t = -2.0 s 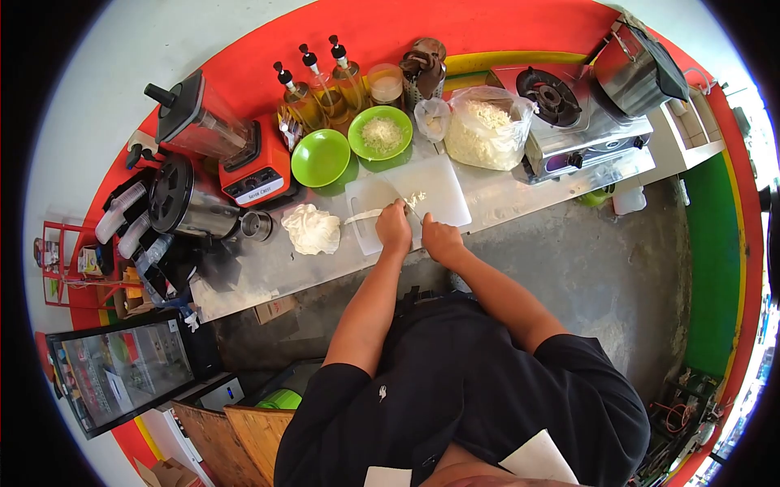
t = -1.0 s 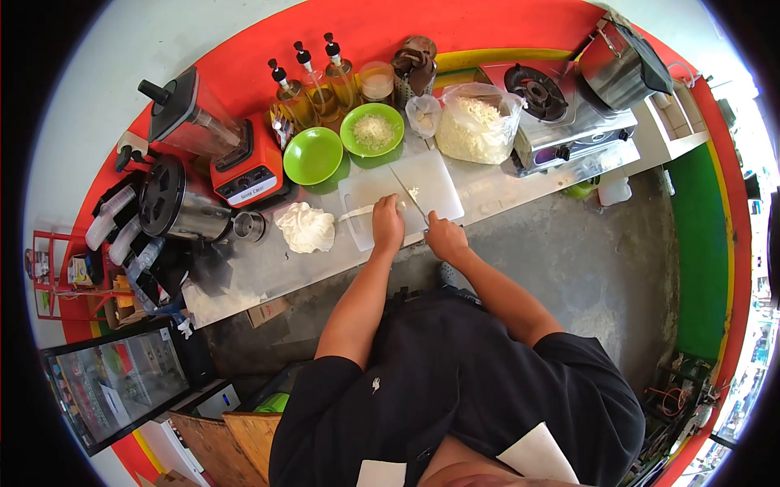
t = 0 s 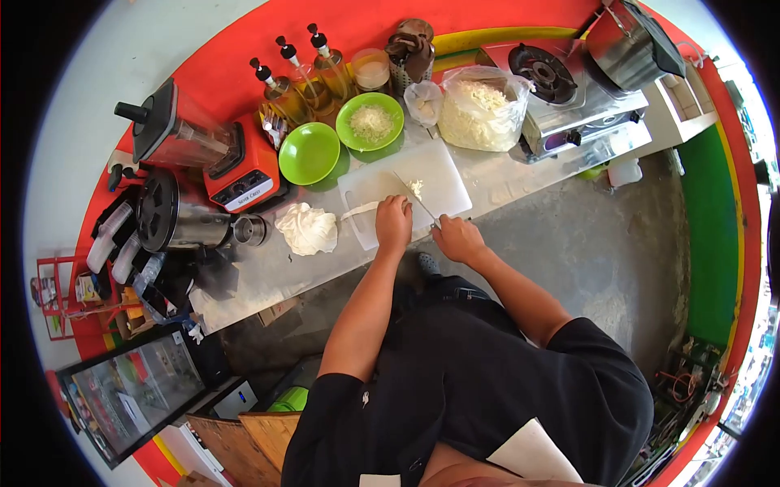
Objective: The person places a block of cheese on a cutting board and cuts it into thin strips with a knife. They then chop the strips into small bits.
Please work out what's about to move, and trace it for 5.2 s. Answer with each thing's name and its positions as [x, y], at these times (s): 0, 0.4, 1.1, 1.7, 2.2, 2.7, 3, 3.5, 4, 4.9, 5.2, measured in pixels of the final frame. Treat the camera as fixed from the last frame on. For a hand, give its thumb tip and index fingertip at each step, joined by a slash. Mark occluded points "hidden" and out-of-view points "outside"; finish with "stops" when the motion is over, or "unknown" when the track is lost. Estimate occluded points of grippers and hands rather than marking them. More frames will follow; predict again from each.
kitchen knife: [420, 203] [417, 206] [408, 200] [409, 199] [410, 203] [406, 196] stops
right hand: [436, 233]/[447, 230] [434, 230]/[445, 231] [428, 224]/[437, 223] [430, 226]/[435, 226] [430, 229]/[435, 226] [426, 218]/[433, 217] [430, 230]/[435, 226] [425, 221]/[432, 220] [425, 221]/[432, 222] [422, 218]/[429, 217] [423, 227]/[429, 224]

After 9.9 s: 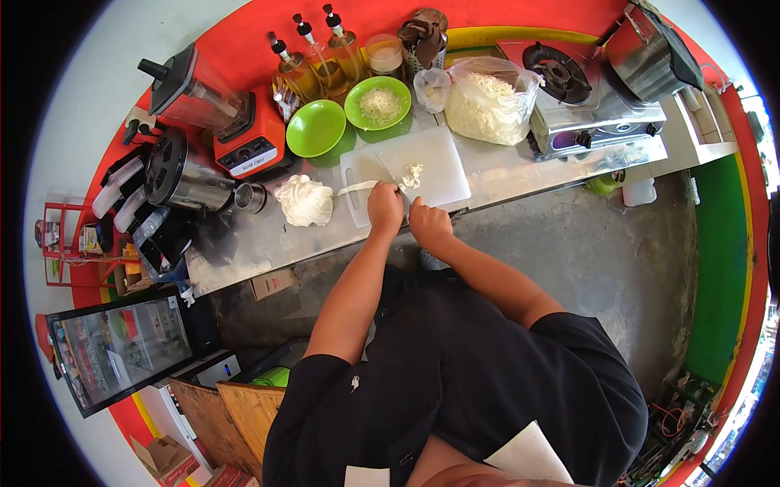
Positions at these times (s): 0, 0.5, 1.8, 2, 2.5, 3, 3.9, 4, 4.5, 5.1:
kitchen knife: [397, 185] [397, 185] [393, 183] [395, 189] [394, 186] [411, 173] [414, 183] [420, 175] [409, 183] [405, 174]
white cheese strip: [364, 185] [364, 186] [365, 185] [364, 185] [356, 187] [373, 188] [384, 192] [383, 190] [388, 187] [390, 177]
left hand: [395, 191]/[396, 193] [394, 191]/[394, 191] [394, 192]/[393, 194] [393, 192]/[393, 194] [379, 195]/[378, 186] [380, 195]/[378, 187] [386, 205]/[394, 195] [386, 204]/[393, 195] [396, 196]/[395, 191] [397, 184]/[397, 178]
right hand: [417, 213]/[421, 213] [416, 214]/[420, 212] [413, 216]/[417, 212] [414, 218]/[419, 214] [410, 212]/[420, 210] [423, 201]/[435, 201] [429, 206]/[438, 204] [432, 201]/[441, 199] [424, 209]/[435, 209] [417, 201]/[430, 201]

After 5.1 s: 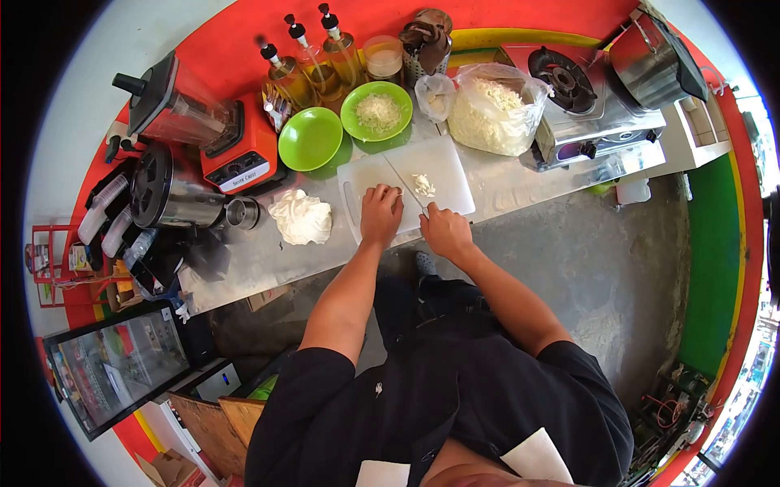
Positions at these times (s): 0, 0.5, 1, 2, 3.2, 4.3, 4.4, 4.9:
right hand: [422, 219]/[434, 217] [415, 223]/[428, 221] [416, 219]/[427, 217] [421, 223]/[425, 224] stops

